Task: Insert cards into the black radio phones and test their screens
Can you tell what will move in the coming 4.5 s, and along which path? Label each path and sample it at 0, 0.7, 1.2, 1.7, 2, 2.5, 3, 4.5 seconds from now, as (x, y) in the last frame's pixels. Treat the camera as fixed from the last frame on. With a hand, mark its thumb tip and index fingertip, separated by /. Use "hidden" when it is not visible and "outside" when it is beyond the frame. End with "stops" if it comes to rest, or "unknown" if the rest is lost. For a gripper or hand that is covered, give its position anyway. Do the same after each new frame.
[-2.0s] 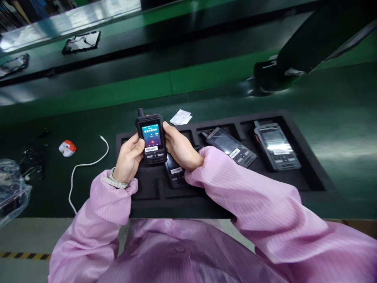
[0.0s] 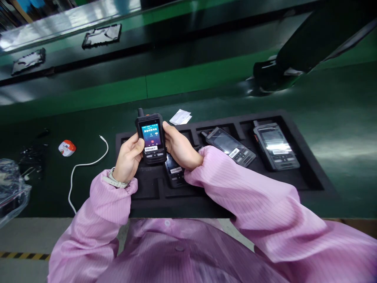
black radio phone: (151, 139) (151, 139) (151, 139) (151, 139) (152, 138) (153, 137) (154, 136) (136, 122)
left hand: (149, 138)/(152, 133) (149, 138)/(151, 134) (149, 137)/(152, 132) (149, 137)/(152, 133) (149, 138)/(152, 132) (148, 139)/(153, 132) (148, 139)/(154, 131) (135, 120)/(134, 128)
right hand: (158, 119)/(144, 128) (158, 119)/(144, 127) (158, 119)/(144, 129) (158, 120)/(144, 129) (160, 123)/(146, 122) (156, 143)/(150, 123) (157, 136)/(150, 126) (160, 109)/(147, 110)

